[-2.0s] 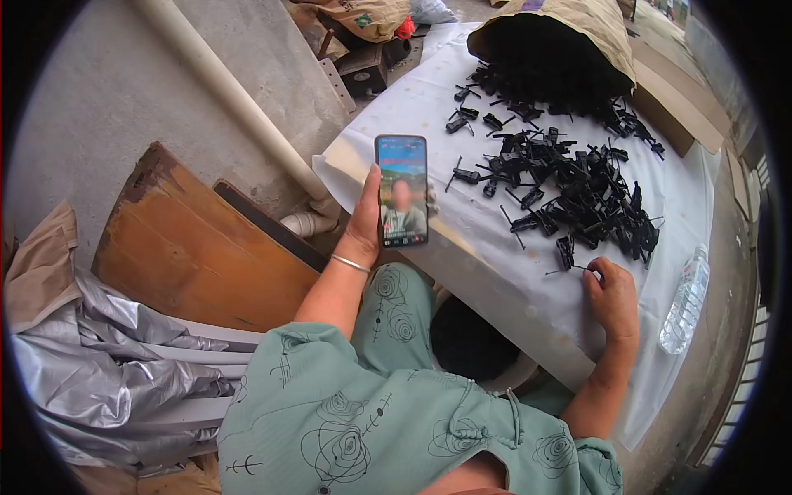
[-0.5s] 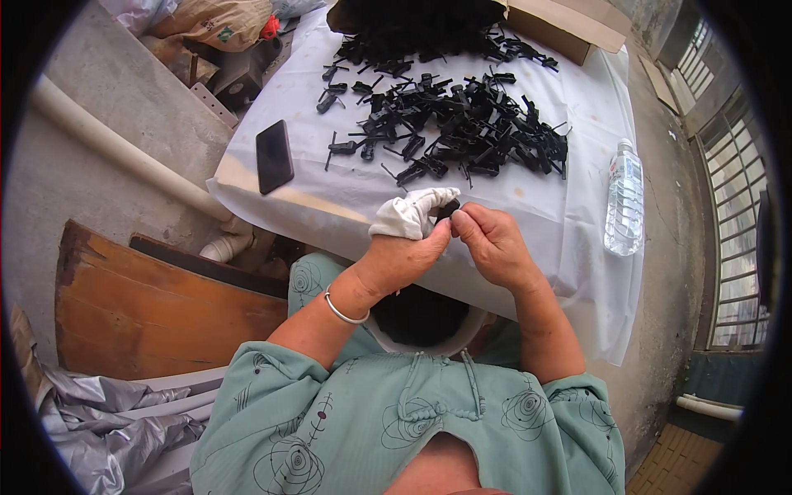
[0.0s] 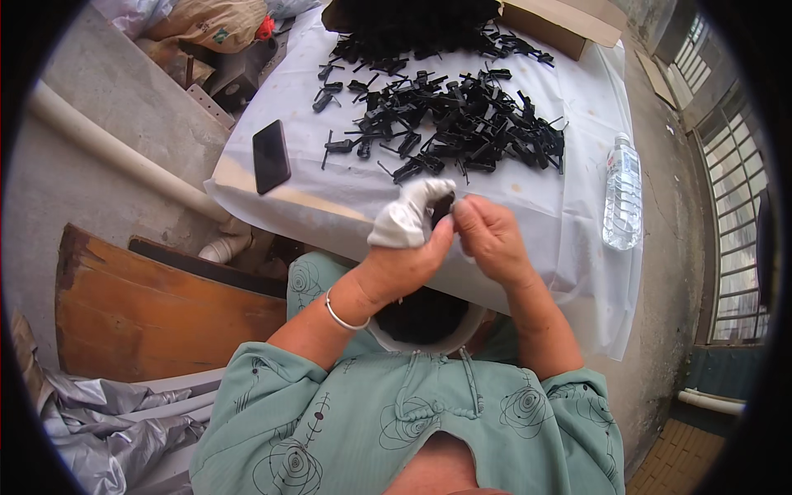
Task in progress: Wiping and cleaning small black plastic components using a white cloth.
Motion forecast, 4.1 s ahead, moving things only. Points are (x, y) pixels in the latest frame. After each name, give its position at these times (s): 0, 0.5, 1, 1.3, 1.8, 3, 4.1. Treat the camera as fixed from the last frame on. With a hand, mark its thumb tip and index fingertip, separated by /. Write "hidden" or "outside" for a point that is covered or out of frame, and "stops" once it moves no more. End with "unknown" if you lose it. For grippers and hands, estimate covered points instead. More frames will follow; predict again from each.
white cloth: (405, 214) (410, 207) (409, 224) (390, 236) (397, 196) (405, 203) (413, 210)
small black plastic component: (442, 208) (440, 206) (435, 215) (427, 244) hidden hidden hidden
small black plastic component: (408, 170) (408, 170) (408, 170) (408, 170) (434, 187) (445, 201) (445, 209)
left hand: (447, 216)/(444, 185) (441, 221)/(452, 194) (434, 231)/(442, 207) (432, 245)/(429, 221) (431, 195)/(429, 173) (447, 217)/(451, 194) (445, 224)/(462, 202)
right hand: (454, 205)/(451, 225) (452, 217)/(458, 221) (437, 218)/(443, 235) (452, 236)/(466, 251) (432, 223)/(442, 212) (461, 200)/(466, 217) (452, 216)/(464, 211)

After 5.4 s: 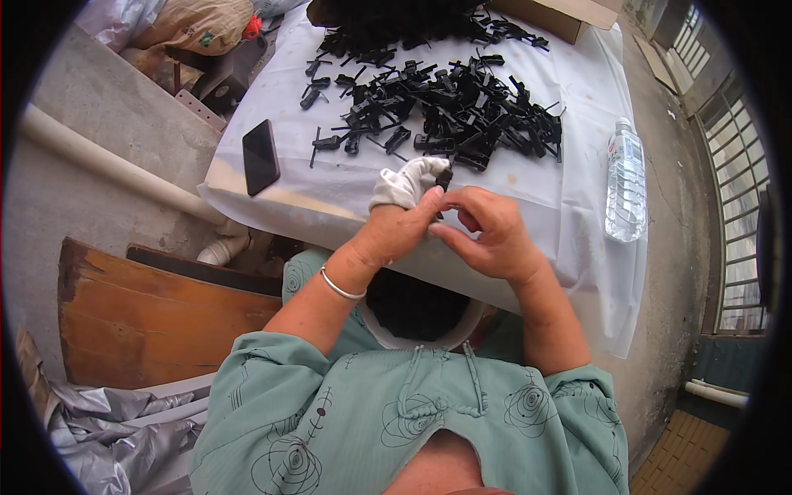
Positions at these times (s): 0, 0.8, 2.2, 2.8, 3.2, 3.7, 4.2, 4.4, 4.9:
white cloth: (403, 184) (399, 215) (396, 222) (435, 178) (412, 189) (406, 195) (394, 186) (413, 202) (413, 206)
small black plastic component: (443, 181) (433, 199) (426, 215) hidden hidden hidden hidden hidden hidden
small black plastic component: hidden hidden hidden (471, 195) (452, 187) (448, 191) (425, 181) (443, 208) (441, 208)
left hand: (444, 189)/(445, 171) (430, 215)/(434, 182) (433, 234)/(438, 210) (463, 196)/(479, 174) (453, 199)/(458, 178) (449, 208)/(455, 182) (431, 189)/(435, 163) (443, 220)/(462, 200) (440, 219)/(458, 197)
right hand: (442, 217)/(447, 197) (434, 199)/(432, 218) (437, 212)/(445, 223) (483, 204)/(489, 190) (446, 211)/(455, 201) (458, 192)/(463, 211) (454, 206)/(455, 210) (454, 202)/(454, 203) (453, 204)/(461, 206)

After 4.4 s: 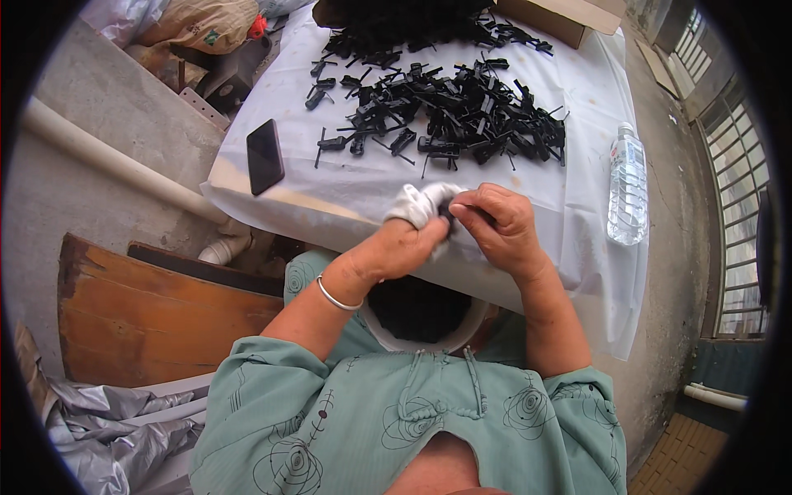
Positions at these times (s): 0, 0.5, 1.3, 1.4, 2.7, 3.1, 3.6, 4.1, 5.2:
white cloth: (416, 204) (416, 208) (383, 181) (387, 170) (414, 212) (408, 208) (397, 197) (390, 192) (395, 207)
small black plastic component: (445, 210) (444, 210) (402, 251) (402, 251) hidden hidden hidden hidden hidden
small black plastic component: hidden hidden hidden hidden (447, 199) (449, 199) (428, 191) (417, 187) hidden
left hand: (445, 222)/(464, 202) (443, 221)/(460, 200) (429, 206)/(432, 184) (429, 186)/(434, 166) (442, 210)/(446, 182) (446, 214)/(449, 183) (434, 202)/(432, 171) (423, 198)/(436, 172) (437, 223)/(439, 198)
right hand: (457, 204)/(457, 205) (455, 206)/(464, 208) (460, 217)/(473, 237) (461, 212)/(473, 232) (446, 195)/(444, 218) (454, 202)/(452, 221) (455, 197)/(452, 212) (460, 215)/(461, 211) (499, 170)/(507, 170)

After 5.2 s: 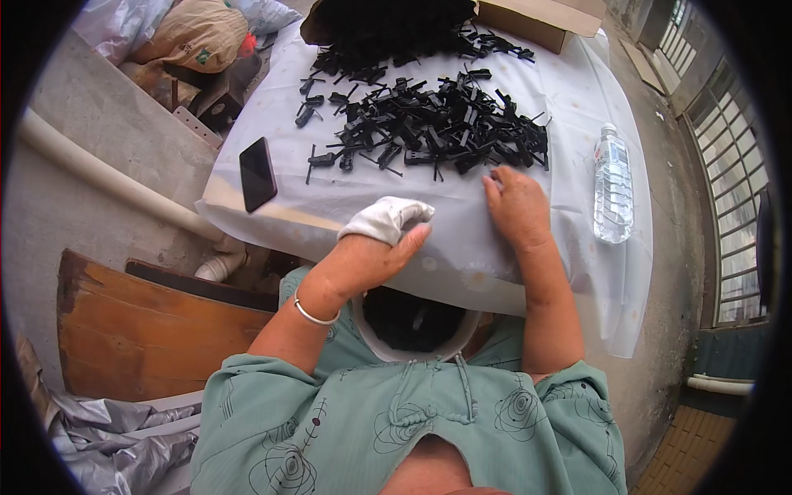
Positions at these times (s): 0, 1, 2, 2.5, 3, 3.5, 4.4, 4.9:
white cloth: (385, 219) (386, 221) (366, 220) (372, 224) (381, 236) (365, 256) (364, 195) (385, 221)
small black plastic component: hidden (427, 211) (389, 212) (398, 219) (403, 230) (388, 246) hidden hidden
small black plastic component: hidden (376, 201) (376, 201) (376, 201) (376, 201) (376, 201) (403, 188) (428, 225)
left hand: (426, 233)/(427, 208) (429, 226)/(432, 208) (396, 217)/(395, 191) (398, 228)/(409, 201) (407, 240)/(413, 218) (391, 259)/(395, 233) (402, 198)/(403, 177) (429, 229)/(432, 198)
right hand: (486, 179)/(494, 179) (440, 208)/(446, 222) (427, 233)/(428, 228) (426, 237)/(429, 234) (412, 233)/(421, 247) (393, 247)/(400, 269) (412, 240)/(415, 229) (423, 219)/(448, 227)

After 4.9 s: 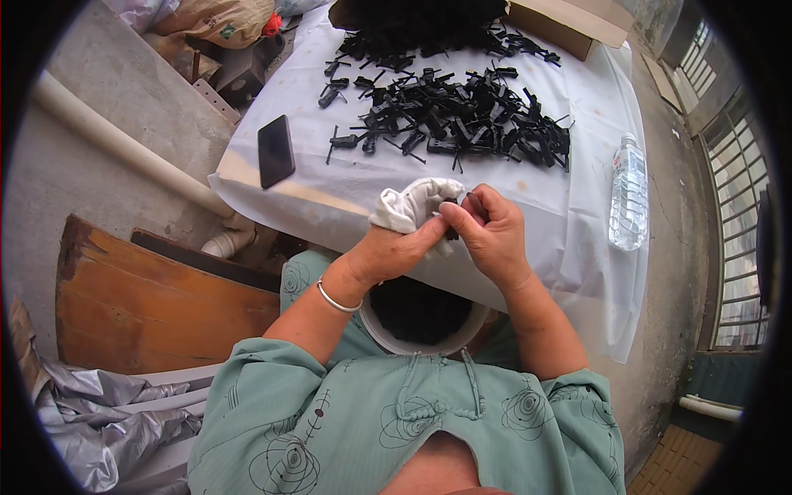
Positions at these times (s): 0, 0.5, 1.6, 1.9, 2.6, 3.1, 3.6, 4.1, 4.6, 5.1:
white cloth: (407, 205) (400, 207) (392, 190) (400, 196) (413, 214) (403, 230) (384, 221) (417, 219) (409, 214) (409, 213)
small black plastic component: (450, 213) (442, 202) (415, 184) (427, 191) (438, 207) (432, 225) hidden hidden hidden hidden
small black plastic component: hidden hidden hidden hidden hidden hidden (498, 152) (450, 229) (450, 235) (452, 208)
left hand: (451, 218)/(456, 187) (443, 220)/(444, 192) (428, 194)/(425, 163) (428, 203)/(436, 170) (438, 224)/(445, 199) (433, 240)/(441, 212) (422, 233)/(427, 208) (439, 213)/(459, 217) (450, 221)/(454, 203) (450, 225)/(454, 200)
right hand: (445, 207)/(469, 218) (452, 209)/(457, 223) (457, 220)/(456, 213) (456, 220)/(458, 213) (441, 213)/(445, 229) (474, 190)/(471, 203) (499, 147)/(507, 147) (466, 227)/(456, 219) (457, 246)/(455, 220) (465, 212)/(470, 228)

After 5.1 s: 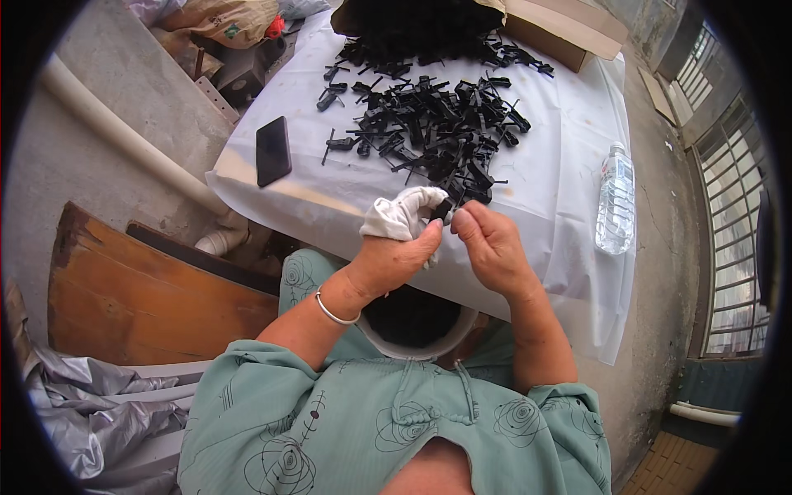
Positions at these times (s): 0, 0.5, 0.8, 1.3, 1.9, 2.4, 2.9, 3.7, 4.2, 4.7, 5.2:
white cloth: (400, 214) (398, 228) (400, 229) (391, 196) (407, 220) (386, 221) (415, 247) (403, 215) (400, 218) (393, 229) (407, 223)
small black plastic component: (442, 210) (431, 219) (436, 215) (421, 190) (432, 217) hidden hidden hidden hidden hidden hidden
small black plastic component: hidden hidden hidden hidden hidden (477, 186) (453, 224) (449, 212) (444, 212) (433, 221) (433, 222)
left hand: (439, 226)/(443, 203) (433, 228)/(436, 203) (432, 227)/(438, 204) (427, 201)/(428, 177) (433, 229)/(442, 208) (421, 235)/(429, 218) (432, 211)/(451, 227) (441, 222)/(447, 201) (441, 229)/(447, 204) (432, 231)/(435, 206) (431, 230)/(447, 207)
right hand: (454, 214)/(458, 230) (436, 215)/(434, 234) (438, 213)/(436, 234) (453, 224)/(452, 216) (440, 222)/(446, 233) (483, 174)/(489, 176) (464, 233)/(455, 207) (456, 217)/(466, 216) (457, 214)/(463, 222) (440, 225)/(438, 239) (442, 231)/(448, 231)

